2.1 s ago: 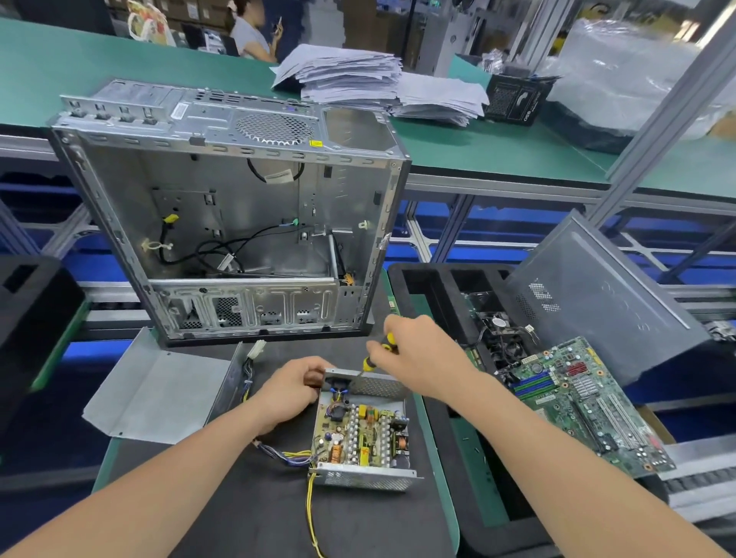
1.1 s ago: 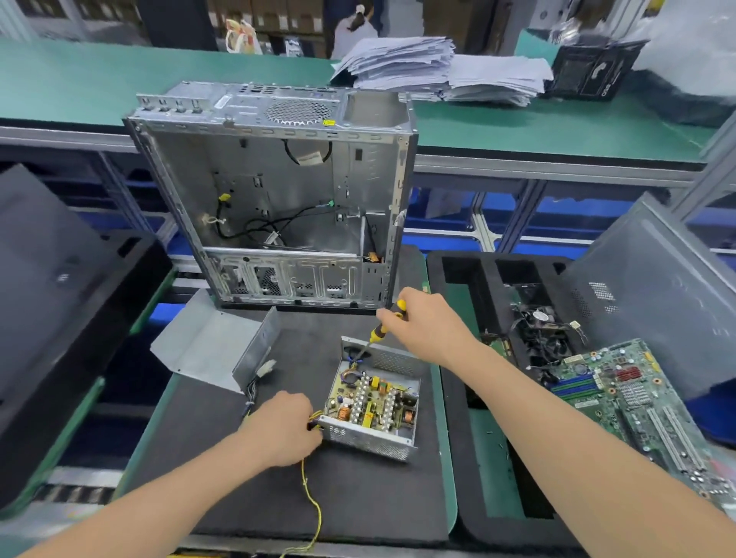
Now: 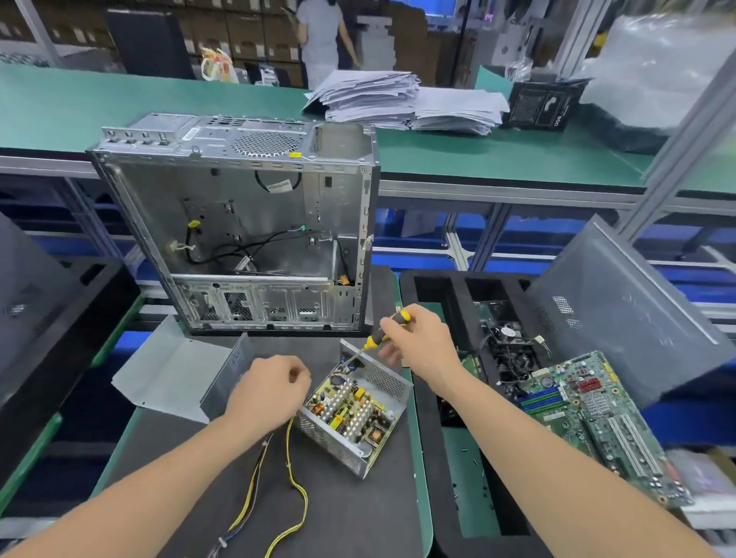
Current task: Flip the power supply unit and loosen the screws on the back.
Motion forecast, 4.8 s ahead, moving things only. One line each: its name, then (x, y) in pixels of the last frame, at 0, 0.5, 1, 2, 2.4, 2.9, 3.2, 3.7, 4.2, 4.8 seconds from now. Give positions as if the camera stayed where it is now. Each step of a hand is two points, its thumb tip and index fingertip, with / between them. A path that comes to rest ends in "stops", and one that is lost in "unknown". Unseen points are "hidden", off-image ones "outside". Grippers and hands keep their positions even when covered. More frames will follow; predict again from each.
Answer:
open metal power supply unit with cables: (354, 411) (354, 411) (354, 411) (354, 411) (354, 411) (354, 411) (346, 410) (340, 397) (339, 385) (329, 381)
yellow and black screwdriver: (382, 334) (447, 347) (518, 419) (519, 429) (517, 425) (436, 387) (386, 415) (400, 382) (420, 347) (390, 347)
left hand: (303, 372)/(311, 383) (418, 377)/(430, 387) (470, 437)/(486, 444) (482, 479)/(479, 475) (477, 441)/(471, 448) (378, 355)/(377, 355) (363, 361)/(362, 362) (321, 347)/(317, 349) (292, 351)/(288, 359) (280, 355)/(277, 365)
right hand: (385, 324)/(390, 333) (450, 356)/(454, 339) (508, 426)/(502, 422) (510, 428)/(507, 434) (508, 427)/(506, 432) (413, 392)/(430, 401) (354, 468)/(376, 433) (378, 422)/(398, 398) (400, 367)/(411, 359) (349, 375)/(379, 354)

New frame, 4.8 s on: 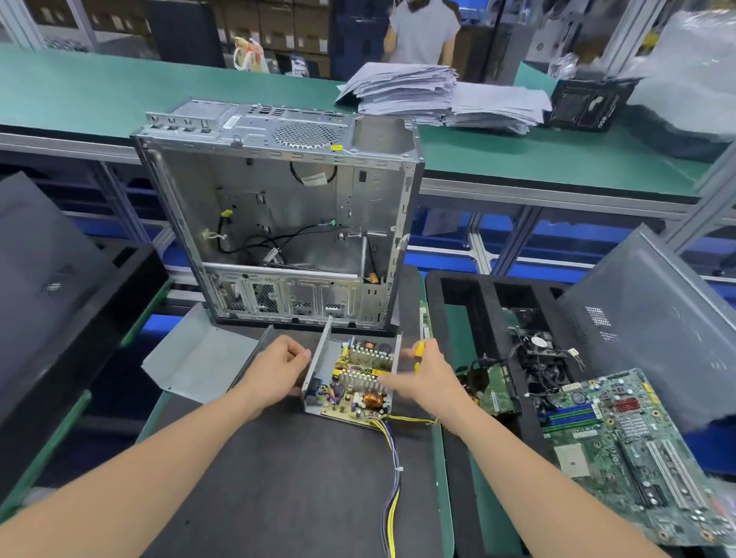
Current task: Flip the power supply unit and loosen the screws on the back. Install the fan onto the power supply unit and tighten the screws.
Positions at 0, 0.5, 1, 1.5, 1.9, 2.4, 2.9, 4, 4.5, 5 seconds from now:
yellow and black screwdriver: (420, 350) (401, 373) (410, 361) (417, 362) (475, 358) (567, 425) (543, 387) (541, 342) (548, 334) (537, 359)
small black fan with white label: (538, 343) (538, 343) (538, 343) (538, 343) (538, 343) (538, 343) (538, 343) (529, 345) (531, 348) (527, 313)
left hand: (307, 350)/(303, 359) (328, 367)/(327, 369) (326, 373)/(324, 374) (357, 378)/(353, 377) (459, 465)/(455, 464) (489, 495)/(496, 495) (491, 473)/(503, 470) (379, 349)/(398, 346) (430, 347)/(448, 347) (460, 370)/(480, 370)
right hand: (376, 376)/(408, 356) (393, 431)/(397, 382) (399, 414)/(406, 376) (400, 413)/(413, 377) (452, 387)/(470, 377) (546, 443)/(563, 440) (524, 400)/(540, 404) (517, 359)/(533, 356) (519, 354)/(539, 344) (515, 377)/(532, 371)

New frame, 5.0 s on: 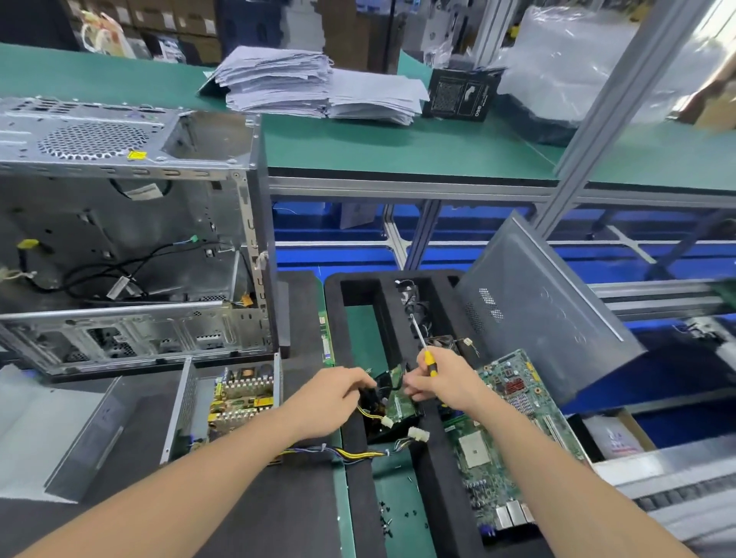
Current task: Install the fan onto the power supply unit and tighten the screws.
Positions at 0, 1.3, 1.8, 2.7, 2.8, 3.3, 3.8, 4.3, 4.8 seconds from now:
open metal power supply unit with cables: (230, 408) (230, 408) (230, 408) (230, 408) (230, 408) (239, 422) (247, 440) (250, 466) (245, 457)
yellow and black screwdriver: (429, 359) (418, 290) (443, 263) (290, 303) (282, 309) (306, 337) (287, 353) (279, 372) (267, 379)
small black fan with white label: (416, 313) (407, 301) (423, 289) (222, 350) (213, 363) (247, 386) (221, 409) (218, 440) (192, 467)
left hand: (353, 387)/(375, 381) (395, 307)/(400, 295) (423, 306)/(408, 283) (231, 367)/(213, 340) (228, 383)/(210, 353) (147, 413)/(184, 409) (191, 486)/(181, 458) (227, 480)/(205, 495) (179, 442)/(184, 419)
right hand: (411, 381)/(425, 372) (407, 291)/(408, 296) (428, 260)/(431, 270) (230, 310)/(264, 328) (218, 325)/(261, 335) (275, 355)/(276, 351) (252, 373)/(259, 364) (244, 401)/(249, 387) (238, 402)/(226, 393)

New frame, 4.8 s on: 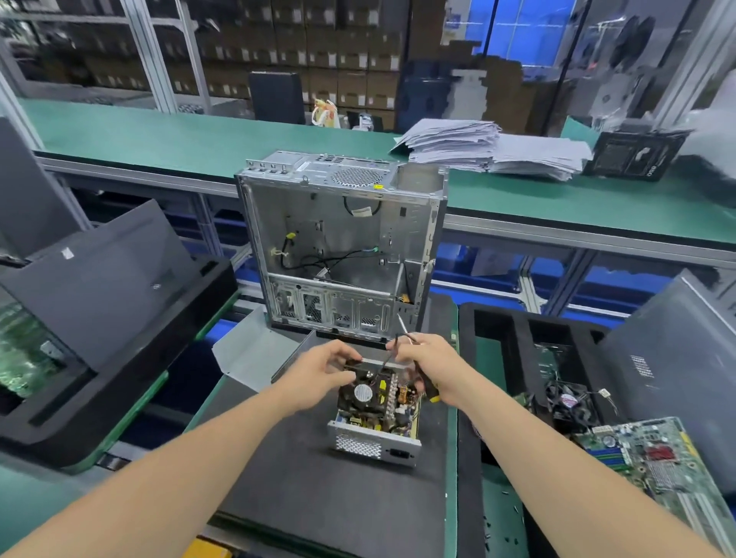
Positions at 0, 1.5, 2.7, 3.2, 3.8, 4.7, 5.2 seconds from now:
yellow and black screwdriver: (416, 354) hidden (383, 361) stops
small black fan with white label: (363, 391) (362, 357) (361, 420) (360, 424) (359, 424) (346, 411) (358, 393)
left hand: (353, 377)/(360, 362) (353, 348)/(356, 349) (353, 415)/(351, 415) (346, 418)/(343, 416) (341, 414)/(339, 412) (337, 398)/(342, 401) (353, 381)/(368, 364)
right hand: (396, 361)/(388, 354) (370, 362)/(367, 355) (375, 412)/(376, 413) (376, 423)/(373, 419) (398, 431)/(399, 434) (388, 411)/(387, 410) (389, 385)/(387, 392)

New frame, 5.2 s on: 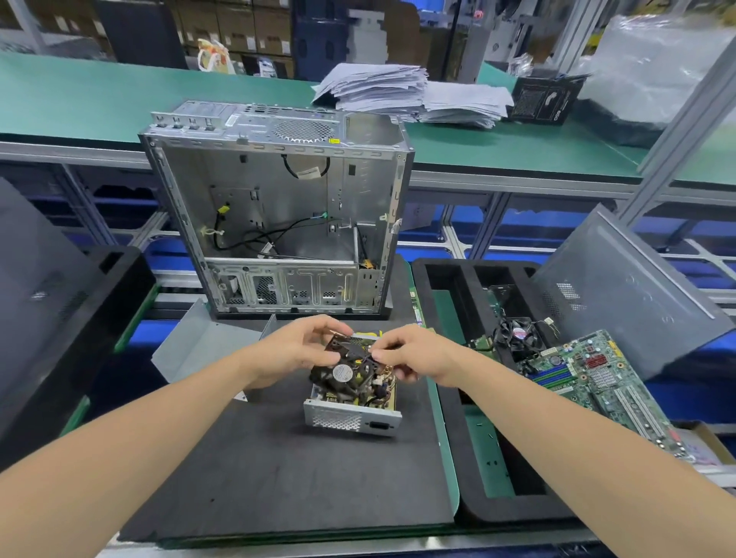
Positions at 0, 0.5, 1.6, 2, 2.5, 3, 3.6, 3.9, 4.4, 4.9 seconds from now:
small black fan with white label: (343, 370) (343, 371) (337, 397) (337, 397) (339, 399) stops
left hand: (338, 360)/(348, 339) (351, 364)/(364, 337) (330, 391)/(332, 394) (324, 389)/(323, 392) (333, 411)/(342, 395) (377, 383)/(376, 381) (385, 393)/(386, 389) (387, 388)/(384, 387) stops
right hand: (373, 356)/(373, 363) (400, 371)/(402, 377) (363, 397)/(365, 395) (371, 392)/(369, 398) (403, 394)/(405, 395) (407, 412)/(402, 404) (396, 406)/(397, 397) (397, 406)/(395, 399) (394, 396)/(396, 383) (401, 391)/(394, 379)

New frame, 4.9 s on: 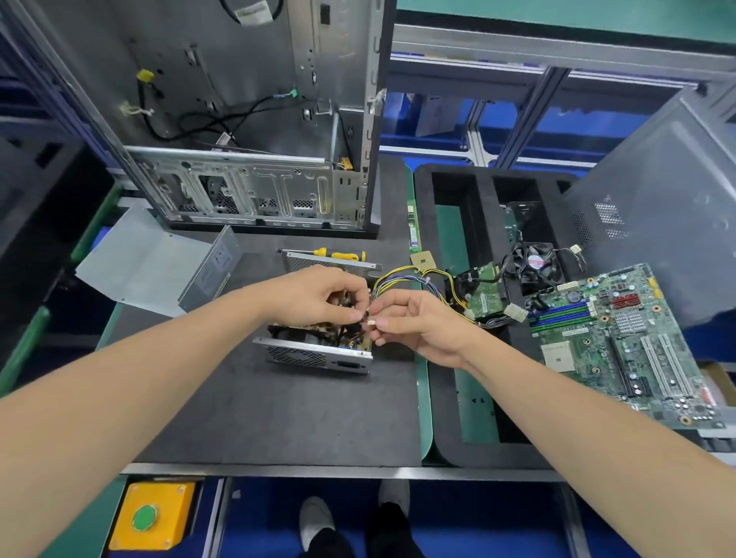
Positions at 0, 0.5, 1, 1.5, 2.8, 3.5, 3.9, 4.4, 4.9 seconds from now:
left hand: (360, 318)/(358, 318) (355, 316)/(352, 315) (356, 323)/(355, 318) (353, 326)/(350, 308) (355, 331)/(360, 326) stops
right hand: (374, 326)/(367, 313) (373, 321)/(366, 301) (368, 335)/(367, 312) (363, 337)/(368, 310) (363, 345)/(382, 328) (360, 349)/(374, 332) (361, 352)/(370, 333) (367, 356)/(370, 352) (366, 352)/(368, 351)

